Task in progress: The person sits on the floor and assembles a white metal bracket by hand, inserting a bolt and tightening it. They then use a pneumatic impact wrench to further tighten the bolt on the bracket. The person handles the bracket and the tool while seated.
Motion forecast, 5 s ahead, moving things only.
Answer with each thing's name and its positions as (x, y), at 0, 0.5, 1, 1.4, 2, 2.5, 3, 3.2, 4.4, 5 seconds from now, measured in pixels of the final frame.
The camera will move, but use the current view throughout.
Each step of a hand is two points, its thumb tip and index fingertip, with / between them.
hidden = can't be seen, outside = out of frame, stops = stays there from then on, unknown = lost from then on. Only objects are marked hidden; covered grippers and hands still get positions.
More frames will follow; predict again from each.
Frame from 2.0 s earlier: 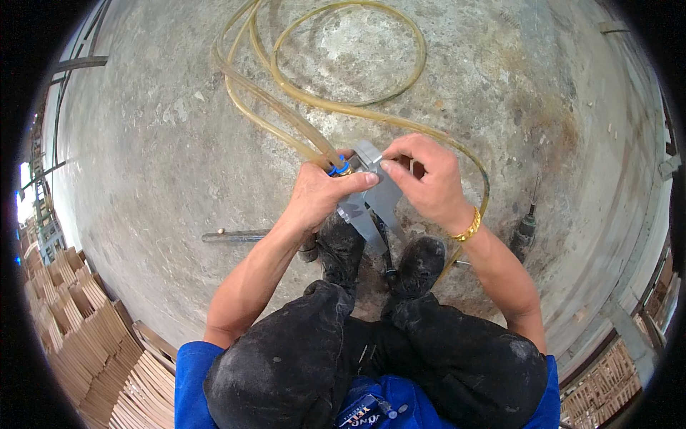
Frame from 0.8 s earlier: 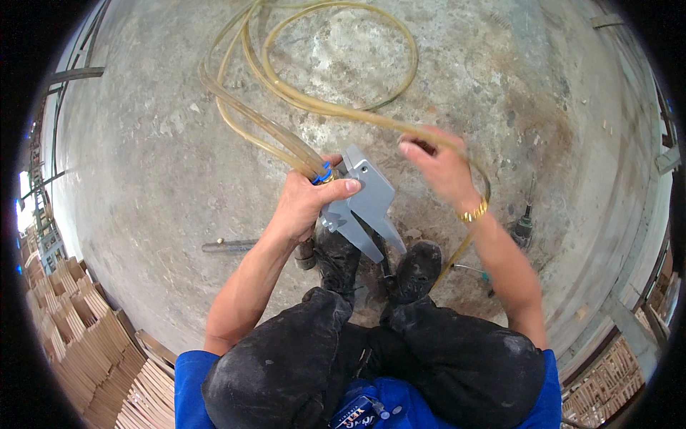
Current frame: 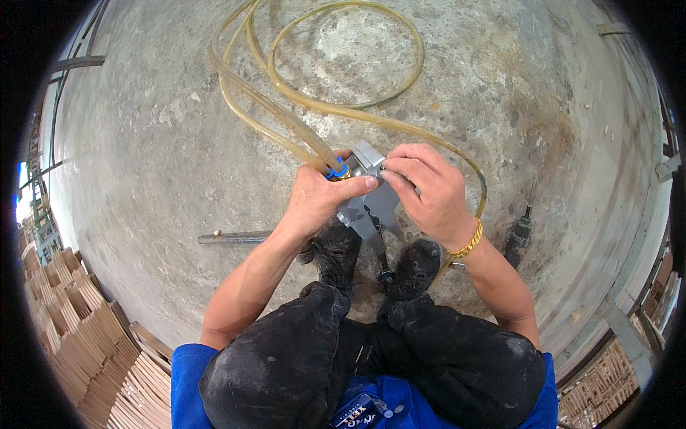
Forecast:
grey metal foot pedal valve: (370, 198) (372, 188) (369, 193) (368, 195) (369, 196) (367, 195) (369, 193) (371, 193) (330, 195) (349, 181)
left hand: (372, 180)/(355, 163) (381, 176)/(358, 154) (376, 180)/(346, 151) (374, 183)/(349, 152) (373, 183)/(348, 150) (360, 197)/(370, 144) (363, 191)/(386, 153) (366, 185)/(389, 151) (310, 173)/(340, 156) (330, 154)/(355, 141)
right hand: (390, 176)/(392, 166) (392, 167)/(398, 160) (384, 173)/(388, 166) (381, 173)/(392, 173) (388, 175)/(392, 165) (387, 177)/(391, 168) (393, 174)/(396, 165) (399, 175)/(404, 165) (344, 175)/(348, 170) (390, 141)/(382, 141)

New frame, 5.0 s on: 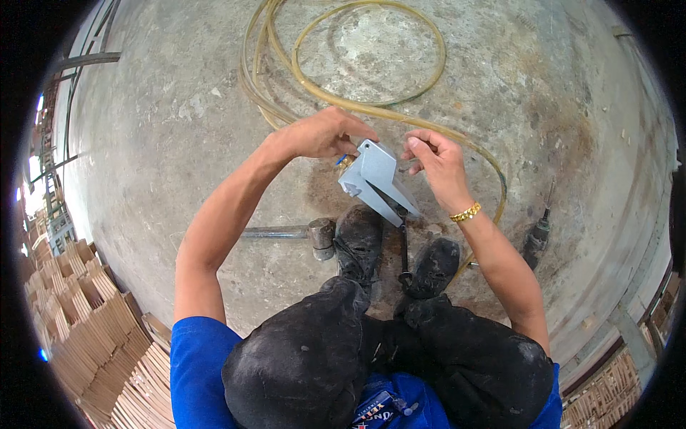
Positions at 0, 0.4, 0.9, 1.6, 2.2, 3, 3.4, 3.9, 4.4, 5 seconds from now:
grey metal foot pedal valve: (372, 178) (378, 178) (379, 180) (381, 178) (381, 182) (356, 230) (355, 233) (362, 234) stops
left hand: (353, 151)/(379, 139) (358, 149)/(391, 138) (359, 150)/(395, 139) (366, 154)/(392, 138) (368, 157)/(395, 142) (344, 202)/(373, 194) (351, 209)/(378, 199) (358, 208)/(376, 191) (355, 212)/(365, 198) (357, 209)/(365, 201)
right hand: (414, 139)/(405, 140) (425, 132)/(414, 132) (421, 136)/(414, 141) (397, 140)/(396, 140) (415, 149)/(413, 148) (398, 186)/(396, 190) (383, 213)/(379, 206) (392, 213)/(381, 200) (395, 213)/(373, 193) (392, 216)/(373, 194)

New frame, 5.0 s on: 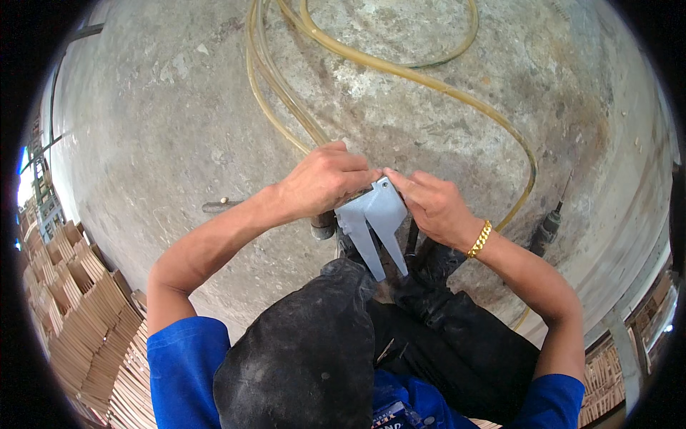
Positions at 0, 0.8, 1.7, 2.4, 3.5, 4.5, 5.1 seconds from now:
left hand: (367, 187)/(377, 178) (357, 188)/(372, 173) (363, 185)/(397, 183) (369, 189)/(388, 182) (376, 189)/(390, 180) (379, 186)/(391, 174) (377, 186)/(392, 174)
right hand: (406, 196)/(386, 170) (408, 199)/(387, 169) (397, 189)/(395, 185) (401, 186)/(400, 186) (406, 190)/(399, 183) (408, 190)/(412, 186) (413, 188)/(411, 181)

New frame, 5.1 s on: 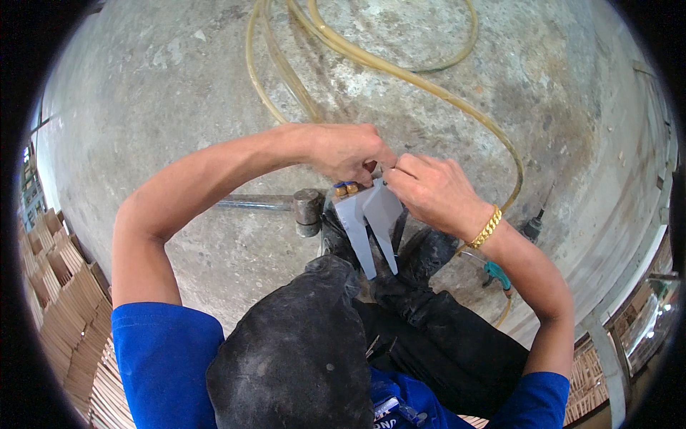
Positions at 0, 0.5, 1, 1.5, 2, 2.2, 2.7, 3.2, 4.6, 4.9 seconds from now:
grey metal foot pedal valve: (368, 214) (362, 217) (355, 222) (346, 214) (347, 218) (352, 216) (346, 219) (337, 209) (343, 211) (347, 213)
teal air blow gun: (496, 273) (496, 273) (523, 285) (542, 294) (538, 241) (509, 184) hidden hidden hidden hidden
dark pneumatic drill: (530, 230) (530, 230) (530, 230) (530, 230) (530, 230) (530, 230) (530, 230) (513, 241) (596, 192) (598, 188)
left hand: (367, 185)/(382, 174) (365, 184)/(376, 173) (348, 178)/(363, 172) (331, 175)/(361, 171) (335, 178)/(364, 171) (345, 183)/(372, 177) (338, 177)/(369, 176) (325, 173)/(354, 168) (340, 174)/(363, 170) (342, 174)/(363, 172)
right hand: (403, 188)/(401, 182) (396, 195)/(393, 186) (372, 191)/(387, 186) (496, 292)/(502, 284) (494, 260)/(490, 257) (495, 221)/(492, 219) (475, 271)/(478, 264) (487, 275)/(489, 275) (627, 212)/(629, 214) (597, 188)/(608, 204)

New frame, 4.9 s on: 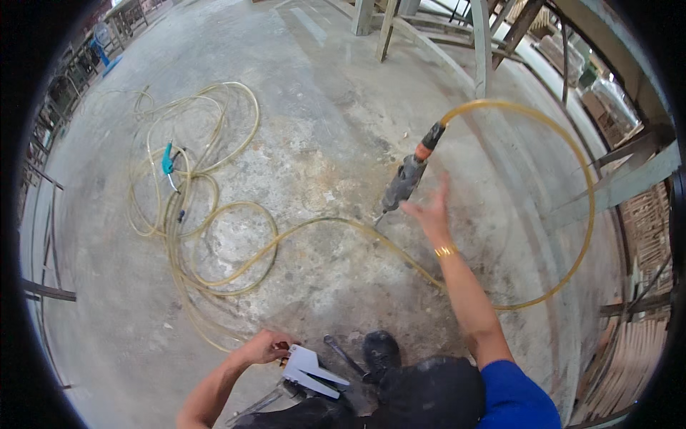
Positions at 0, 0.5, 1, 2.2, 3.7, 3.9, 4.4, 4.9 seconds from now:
grey metal foot pedal valve: (307, 371) (301, 356) (302, 365) (302, 368) (301, 360) (301, 351) (300, 350) (299, 358)
dark pneumatic drill: (405, 180) (407, 158) (386, 163) (446, 241) hidden (436, 237) stops
small metal coil spring: hidden hidden hidden hidden hidden (377, 353) (351, 369) hidden
left hand: (283, 354)/(293, 343) (281, 353)/(292, 342) (286, 350)/(296, 336) (283, 351)/(294, 338) (278, 350)/(287, 334) (280, 338)/(288, 323) (276, 336)/(284, 323) (270, 345)/(279, 330)
right hand: (395, 187)/(422, 173) (389, 165)/(407, 155) (382, 154)/(391, 139) (459, 226)/(453, 227) (343, 223)/(339, 216) (374, 344)/(369, 342) (351, 364)/(347, 367) (344, 361)/(323, 344)

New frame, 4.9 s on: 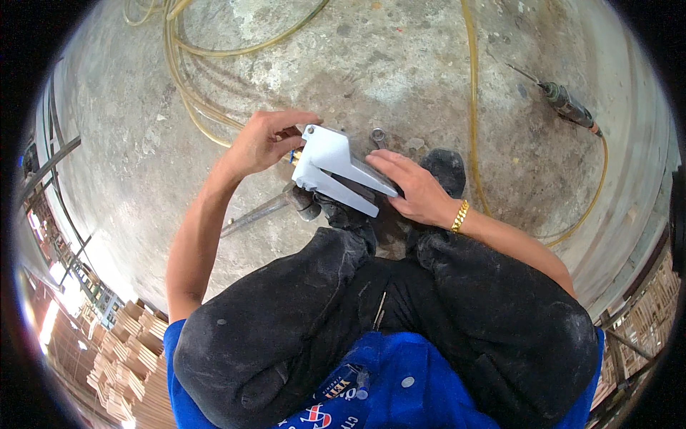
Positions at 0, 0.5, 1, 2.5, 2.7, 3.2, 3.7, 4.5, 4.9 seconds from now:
grey metal foot pedal valve: (332, 166) (327, 166) (337, 170) (322, 156) (321, 155) (327, 158) (332, 171) (330, 166) (327, 158)
small metal coil spring: hidden hidden hidden (374, 164) (388, 168) (381, 164) (370, 169) (351, 177) hidden
left hand: (298, 140)/(316, 121) (298, 149)/(306, 121) (334, 178)/(344, 137) (314, 153)/(321, 126) (313, 153)/(321, 126) (319, 158)/(321, 130) (320, 177)/(323, 142) (322, 170)/(324, 139) (324, 148)/(322, 127)
right hand: (390, 187)/(373, 156) (386, 176)/(360, 153) (398, 176)/(380, 146) (377, 168)/(373, 164) (391, 168)/(385, 152) (388, 163)/(385, 157) (370, 180)/(367, 173) (357, 178)/(352, 175) (352, 168)/(353, 170)

